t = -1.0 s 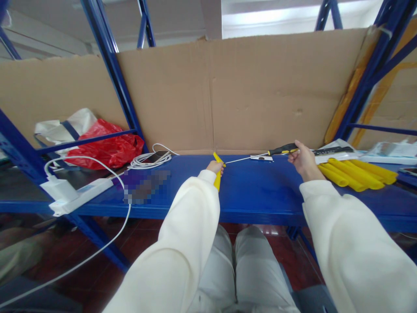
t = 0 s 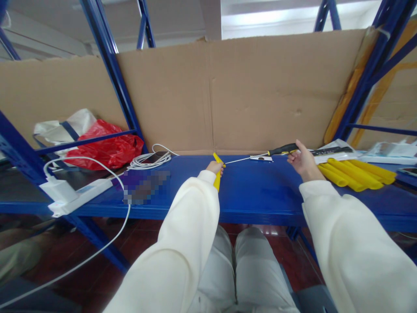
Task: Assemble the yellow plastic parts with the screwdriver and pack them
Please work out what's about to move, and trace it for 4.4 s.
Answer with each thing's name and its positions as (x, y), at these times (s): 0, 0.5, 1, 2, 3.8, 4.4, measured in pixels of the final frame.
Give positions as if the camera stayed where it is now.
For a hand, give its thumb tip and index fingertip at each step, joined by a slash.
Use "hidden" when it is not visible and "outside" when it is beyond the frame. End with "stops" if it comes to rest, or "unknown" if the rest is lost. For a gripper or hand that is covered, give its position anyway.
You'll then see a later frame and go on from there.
left hand: (225, 166)/(225, 165) (223, 166)/(226, 165) (223, 165)/(226, 165) (224, 166)/(226, 165) (225, 174)/(226, 170) (226, 174)/(227, 170)
right hand: (294, 134)/(298, 148) (291, 136)/(296, 148) (291, 140)/(297, 148) (292, 133)/(299, 148) (292, 136)/(299, 149) (297, 144)/(303, 150)

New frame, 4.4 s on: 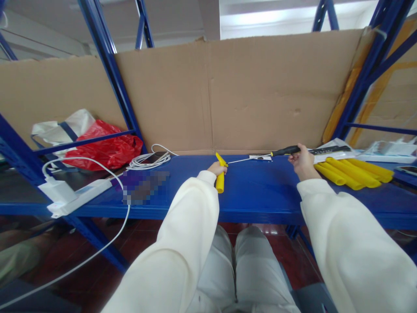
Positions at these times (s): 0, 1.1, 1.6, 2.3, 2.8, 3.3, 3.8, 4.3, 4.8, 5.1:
yellow T-shaped plastic scraper handle: (221, 172) (220, 170) (224, 169) (238, 164) (239, 164) (240, 163) (242, 162) (243, 161) stops
black and yellow screwdriver: (274, 154) (259, 162) (245, 170) stops
left hand: (225, 174)/(226, 170) (224, 168)/(226, 164) (227, 169)/(228, 155) (234, 173)/(241, 160) (236, 172)/(243, 161) (237, 171)/(244, 162) (238, 170)/(245, 162) (239, 170)/(247, 162) (238, 168)/(246, 160) (238, 170)/(247, 159)
right hand: (296, 143)/(302, 149) (276, 154)/(278, 158) (262, 168)/(265, 169) (270, 164)/(265, 160) (269, 164)/(264, 163) (268, 167)/(267, 169) (250, 159)/(251, 160) (249, 161)/(250, 163) (250, 157)/(251, 157) (250, 159)/(251, 161)

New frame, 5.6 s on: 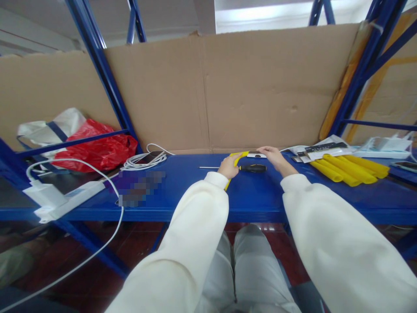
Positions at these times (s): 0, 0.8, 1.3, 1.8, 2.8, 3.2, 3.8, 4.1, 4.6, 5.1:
yellow T-shaped plastic scraper handle: (235, 163) (235, 170) (234, 170) (237, 170) (238, 169) (237, 167) (228, 169) stops
black and yellow screwdriver: (242, 168) (242, 168) (242, 168) (242, 168) (242, 168) (242, 168) (243, 168) (248, 158) (264, 152) (281, 148)
left hand: (235, 167)/(242, 154) (241, 167)/(239, 154) (242, 167)/(236, 155) (245, 168)/(242, 156) (247, 164)/(244, 153) (245, 163)/(241, 152) (233, 164)/(226, 155) (233, 162)/(226, 152) (231, 164)/(224, 154) (229, 164)/(224, 154)
right hand: (258, 152)/(255, 153) (269, 164)/(264, 162) (267, 162)/(263, 161) (242, 155)/(248, 152) (242, 152)/(244, 153) (244, 152)/(245, 154) (252, 172)/(255, 169) (253, 155)/(263, 158) (273, 138)/(276, 145) (299, 132)/(298, 137)

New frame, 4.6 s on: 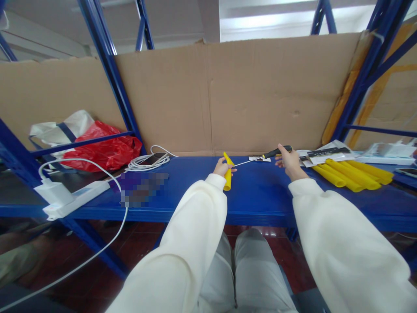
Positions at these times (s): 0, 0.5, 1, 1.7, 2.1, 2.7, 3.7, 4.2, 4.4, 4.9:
black and yellow screwdriver: (266, 156) (283, 152) (284, 151) (284, 151) (284, 151) (285, 151) (283, 150) (281, 149) stops
right hand: (275, 142)/(278, 148) (302, 136)/(301, 141) (305, 134)/(300, 141) (305, 137)/(302, 141) (305, 138)/(303, 142) (304, 144)/(304, 144) (301, 136)/(302, 144) (303, 137)/(296, 144) (299, 139)/(294, 144) (298, 139)/(297, 146)

